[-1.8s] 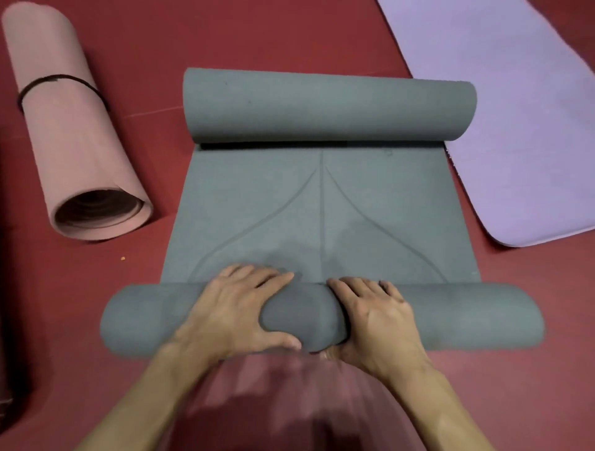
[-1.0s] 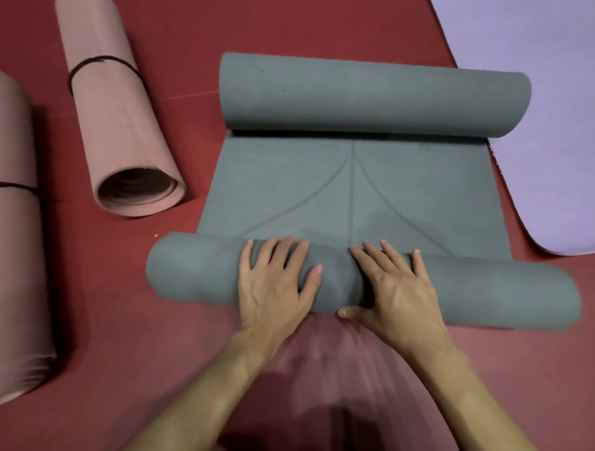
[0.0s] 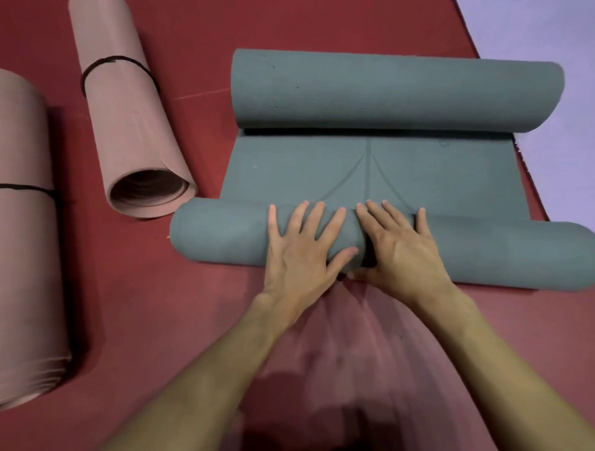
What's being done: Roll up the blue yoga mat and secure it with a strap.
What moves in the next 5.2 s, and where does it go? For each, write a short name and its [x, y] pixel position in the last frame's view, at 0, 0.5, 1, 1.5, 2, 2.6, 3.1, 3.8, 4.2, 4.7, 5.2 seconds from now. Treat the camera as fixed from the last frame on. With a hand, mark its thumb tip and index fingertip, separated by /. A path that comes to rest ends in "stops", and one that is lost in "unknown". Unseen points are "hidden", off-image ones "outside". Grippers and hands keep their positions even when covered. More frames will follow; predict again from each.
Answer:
blue-gray yoga mat: [377, 181] [373, 178] [382, 266] [391, 240] [384, 224] [392, 298] [394, 289] [406, 258] [404, 242] [404, 225] [398, 201]
left hand: [347, 245]/[335, 210] [349, 205]/[328, 210] [364, 328]/[344, 292] [360, 275]/[339, 255] [354, 221]/[335, 228] [379, 317]/[354, 292] [371, 316]/[355, 277] [368, 275]/[357, 238] [371, 237]/[357, 198] [371, 229]/[360, 197] [373, 173]/[369, 140]
right hand: [346, 279]/[361, 206] [343, 259]/[362, 209] [368, 391]/[381, 306] [368, 349]/[387, 272] [364, 313]/[378, 238] [381, 422]/[399, 312] [368, 384]/[392, 292] [373, 298]/[390, 245] [355, 304]/[393, 231] [366, 266]/[398, 192] [369, 201]/[412, 163]

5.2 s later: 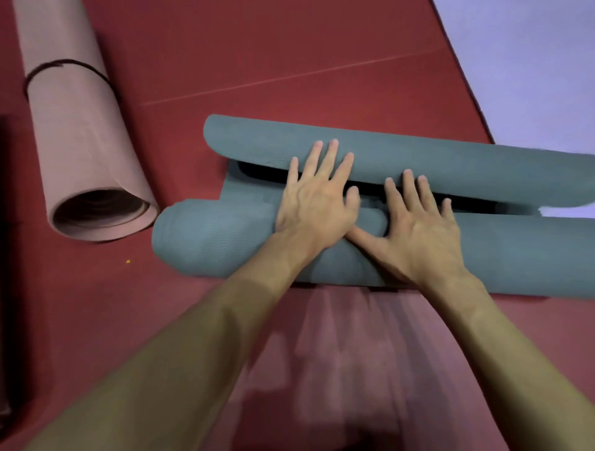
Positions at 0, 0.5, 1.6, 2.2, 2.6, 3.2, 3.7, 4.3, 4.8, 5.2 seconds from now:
blue-gray yoga mat: [377, 219] [377, 202] [375, 187] [375, 183] [374, 185] [369, 179] [375, 190] [385, 179] [368, 166] [372, 161]
left hand: [349, 187]/[344, 151] [350, 152]/[343, 131] [346, 160]/[339, 111] [345, 141]/[344, 124] [347, 170]/[331, 129] [340, 145]/[326, 126] [334, 170]/[327, 161] [341, 167]/[320, 138] [344, 134]/[323, 123] [351, 146]/[325, 116]
right hand: [344, 222]/[391, 176] [343, 186]/[394, 148] [371, 141]/[403, 127] [370, 143]/[389, 126] [370, 155]/[390, 126] [361, 158]/[390, 127] [346, 218]/[383, 165] [355, 175]/[379, 145] [339, 177]/[374, 130] [341, 161]/[371, 129]

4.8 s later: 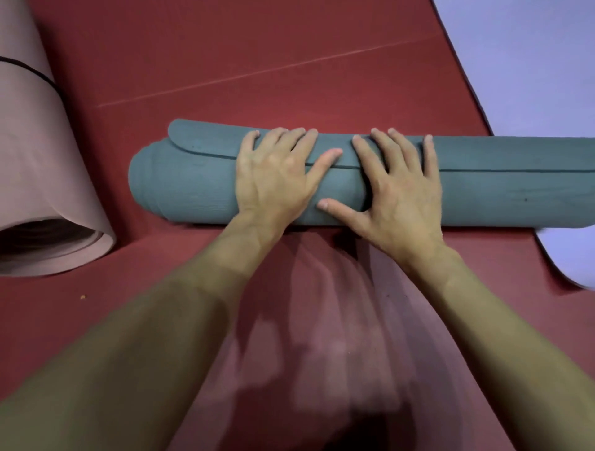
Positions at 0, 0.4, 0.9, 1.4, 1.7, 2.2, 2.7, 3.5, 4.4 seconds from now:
blue-gray yoga mat: [358, 179] [362, 174] [367, 174] [364, 180] [365, 236] [369, 433] [361, 425] [332, 390] [340, 388]
left hand: [329, 143]/[304, 129] [337, 157]/[306, 121] [331, 131]/[301, 139] [345, 165]/[313, 131] [333, 221]/[301, 190] [309, 336]/[285, 353] [313, 345]/[300, 330] [414, 414]/[389, 336] outside/[542, 388]
right hand: [324, 194]/[364, 136] [325, 176]/[360, 135] [322, 193]/[357, 127] [349, 229]/[354, 139] [347, 285]/[348, 199] outside/[351, 355] outside/[332, 335] [397, 421]/[414, 337] outside

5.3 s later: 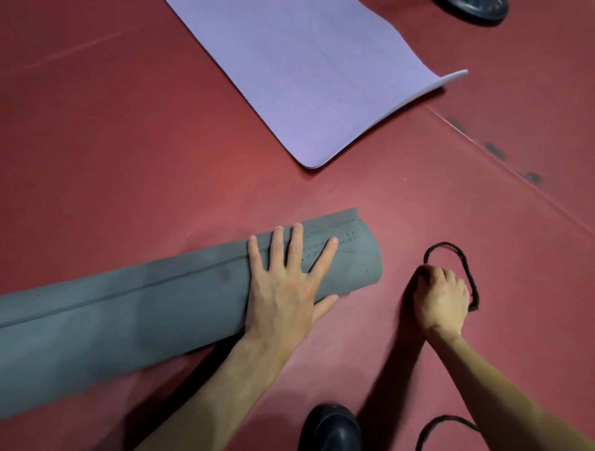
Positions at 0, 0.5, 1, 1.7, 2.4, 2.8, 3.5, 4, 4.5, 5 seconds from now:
blue-gray yoga mat: [163, 307] [147, 313] [142, 313] [151, 313] [145, 330] [126, 343] [86, 321] [82, 321] [73, 306] [53, 322]
black elastic loop strap: [452, 274] [353, 222] [339, 239] [337, 238] [326, 269] [308, 276] [265, 240] [270, 244] [255, 246] [245, 260]
left hand: [333, 295]/[326, 236] [319, 307]/[316, 244] [322, 300]/[315, 228] [306, 314]/[306, 236] [286, 352]/[289, 271] [275, 353]/[268, 276] [246, 317]/[233, 242] [247, 320]/[234, 243] [244, 298]/[229, 209] [243, 278]/[241, 218]
right hand: [424, 284]/[426, 276] [362, 231]/[354, 213] [333, 262]/[320, 255] [347, 254]/[349, 224] [344, 253]/[342, 230] [335, 250]/[329, 234] [284, 325]/[302, 281] [310, 258]/[305, 264] [258, 334]/[256, 304] [264, 303]/[260, 272]

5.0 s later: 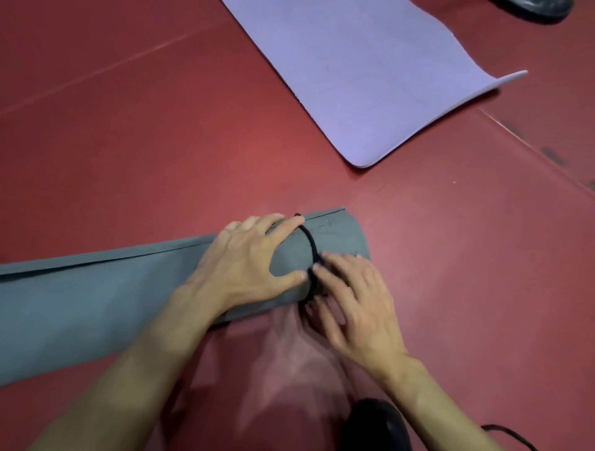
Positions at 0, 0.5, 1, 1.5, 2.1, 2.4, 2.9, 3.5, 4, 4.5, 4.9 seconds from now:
blue-gray yoga mat: [144, 294] [145, 315] [134, 333] [139, 346] [142, 370] [138, 375] [146, 358] [142, 363] [153, 360] [180, 324] [259, 244]
black elastic loop strap: [313, 251] [303, 265] [306, 286] [303, 296] [296, 352] [286, 321] [288, 316] [266, 320] [274, 323] [281, 299] [351, 279]
left hand: [305, 269]/[300, 213] [299, 228]/[303, 212] [295, 249]/[315, 231] [298, 255]/[291, 256] [307, 265]/[303, 277] [267, 280]/[263, 296] [285, 271]/[258, 279] [213, 274]/[208, 282] [295, 350]/[257, 314] [295, 333]/[274, 336] [329, 300]/[333, 306]
right hand: [321, 294]/[318, 264] [291, 321]/[298, 268] [304, 322]/[309, 239] [319, 344]/[296, 260] [272, 410]/[255, 305] [277, 399]/[280, 286] [266, 366]/[284, 265] [306, 392]/[283, 280] [299, 384]/[285, 282] [305, 365]/[307, 268] [339, 350]/[375, 273]

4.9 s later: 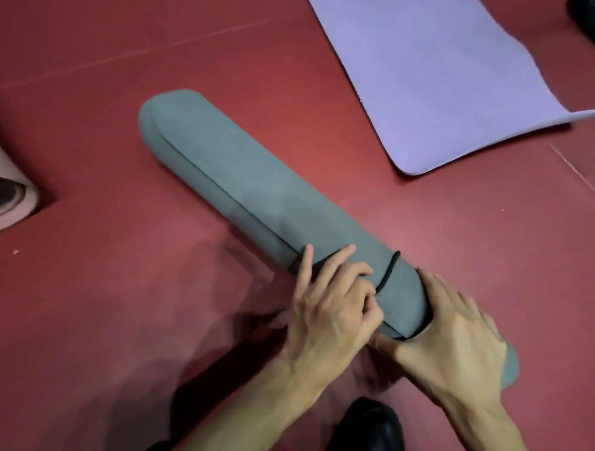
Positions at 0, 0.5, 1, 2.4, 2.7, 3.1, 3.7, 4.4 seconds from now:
blue-gray yoga mat: [302, 223] [268, 239] [272, 235] [272, 235] [272, 235] [240, 210] [180, 239] [146, 246]
black elastic loop strap: [387, 274] [282, 276] [280, 272] [279, 241] [257, 204] [238, 210] [200, 245] [145, 212]
left hand: [361, 289]/[364, 296] [262, 280]/[258, 269] [238, 278]/[238, 279] [211, 255]/[209, 259] [217, 233]/[216, 230] [238, 210]/[232, 186] [198, 242]/[196, 229] [135, 208]/[129, 213]
right hand: [361, 339]/[409, 277] [293, 298]/[299, 260] [320, 257]/[318, 257] [346, 211]/[343, 212] [303, 207]/[293, 193] [250, 216]/[242, 187] [216, 254]/[212, 231] [152, 209]/[156, 209]

